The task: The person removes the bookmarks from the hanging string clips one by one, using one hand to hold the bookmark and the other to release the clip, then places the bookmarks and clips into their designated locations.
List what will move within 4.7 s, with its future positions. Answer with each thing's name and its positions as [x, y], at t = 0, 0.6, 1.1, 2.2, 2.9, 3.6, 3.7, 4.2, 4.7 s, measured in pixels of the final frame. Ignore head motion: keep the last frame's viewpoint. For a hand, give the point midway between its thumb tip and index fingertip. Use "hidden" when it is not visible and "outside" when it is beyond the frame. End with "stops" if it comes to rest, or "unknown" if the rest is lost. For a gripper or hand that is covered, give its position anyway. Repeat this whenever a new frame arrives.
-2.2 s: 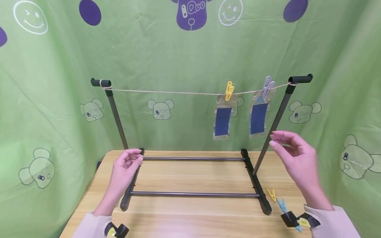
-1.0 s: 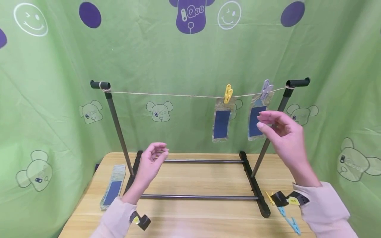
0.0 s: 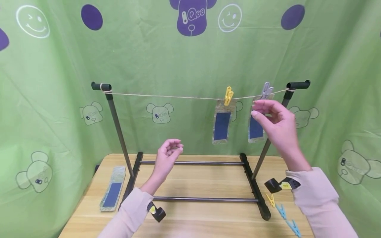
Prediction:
left hand: [191, 145] [198, 144] [204, 144] [214, 142] [217, 141] [219, 141] stops
right hand: [262, 109] [257, 102] [255, 98] [246, 92] [241, 91] [238, 89] stops

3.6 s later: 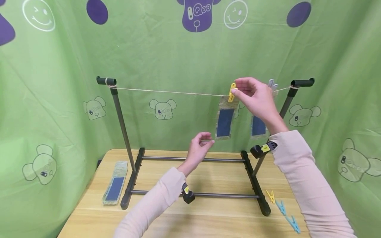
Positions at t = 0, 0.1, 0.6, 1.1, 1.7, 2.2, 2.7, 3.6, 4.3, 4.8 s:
yellow clothespin: [232, 93] [231, 93] [232, 94] [232, 94] [233, 94] [234, 93] [234, 91] [237, 87] [241, 94] [244, 97]
right hand: [243, 86] [242, 86] [241, 86] [242, 87] [242, 87] [243, 86] [244, 84] [249, 80] [250, 87] [253, 89]

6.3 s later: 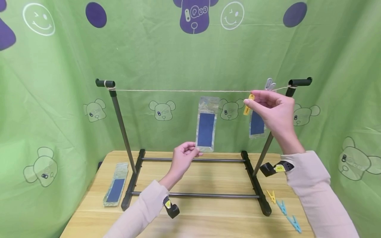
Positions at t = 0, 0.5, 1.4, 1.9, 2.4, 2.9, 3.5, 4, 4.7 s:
yellow clothespin: [248, 106] [252, 109] [256, 122] [259, 129] [264, 136] [266, 146] [270, 154] [272, 158] [276, 164]
blue bookmark with patterned border: [206, 125] [203, 126] [197, 129] [193, 132] [187, 135] [180, 136] [172, 137] [166, 139] [159, 146]
left hand: [209, 147] [206, 148] [200, 152] [197, 156] [192, 158] [186, 159] [179, 160] [174, 163] [167, 170]
right hand: [257, 98] [261, 101] [266, 116] [269, 123] [274, 130] [277, 139] [279, 148] [282, 153] [286, 159]

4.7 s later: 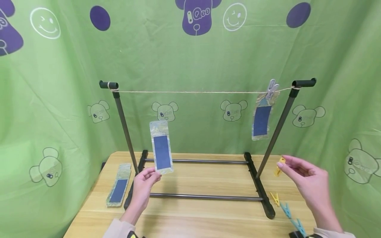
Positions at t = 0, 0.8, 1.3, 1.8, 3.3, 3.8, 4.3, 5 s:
yellow clothespin: [280, 167] [282, 173] [285, 175] [287, 176] [294, 190] [296, 196] [297, 200] [301, 208]
blue bookmark with patterned border: [161, 147] [151, 154] [145, 157] [139, 159] [119, 173] [118, 177] [115, 180] [114, 183]
left hand: [169, 171] [159, 176] [152, 178] [146, 181] [125, 193] [122, 196] [120, 198] [117, 200]
right hand: [290, 161] [291, 166] [293, 168] [296, 170] [301, 182] [303, 187] [304, 190] [307, 196]

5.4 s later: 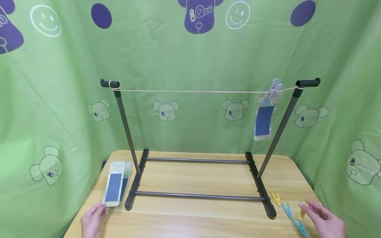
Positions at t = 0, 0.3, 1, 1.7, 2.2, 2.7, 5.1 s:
yellow clothespin: [303, 211] [304, 212] [306, 221] [308, 228] [309, 229] [308, 231] [300, 233]
blue bookmark with patterned border: [114, 184] [113, 185] [113, 187] [115, 190] stops
right hand: [310, 198] [310, 199] [314, 209] [317, 218] [317, 219] [314, 221] [308, 225]

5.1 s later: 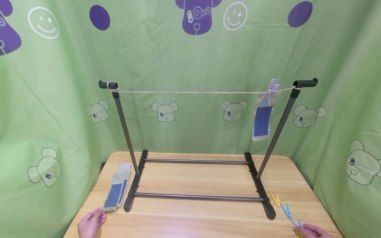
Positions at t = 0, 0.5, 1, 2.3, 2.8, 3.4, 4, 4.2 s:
left hand: [114, 207] [111, 208] [110, 206] [112, 185] [113, 183] [118, 177] [123, 170] [125, 167]

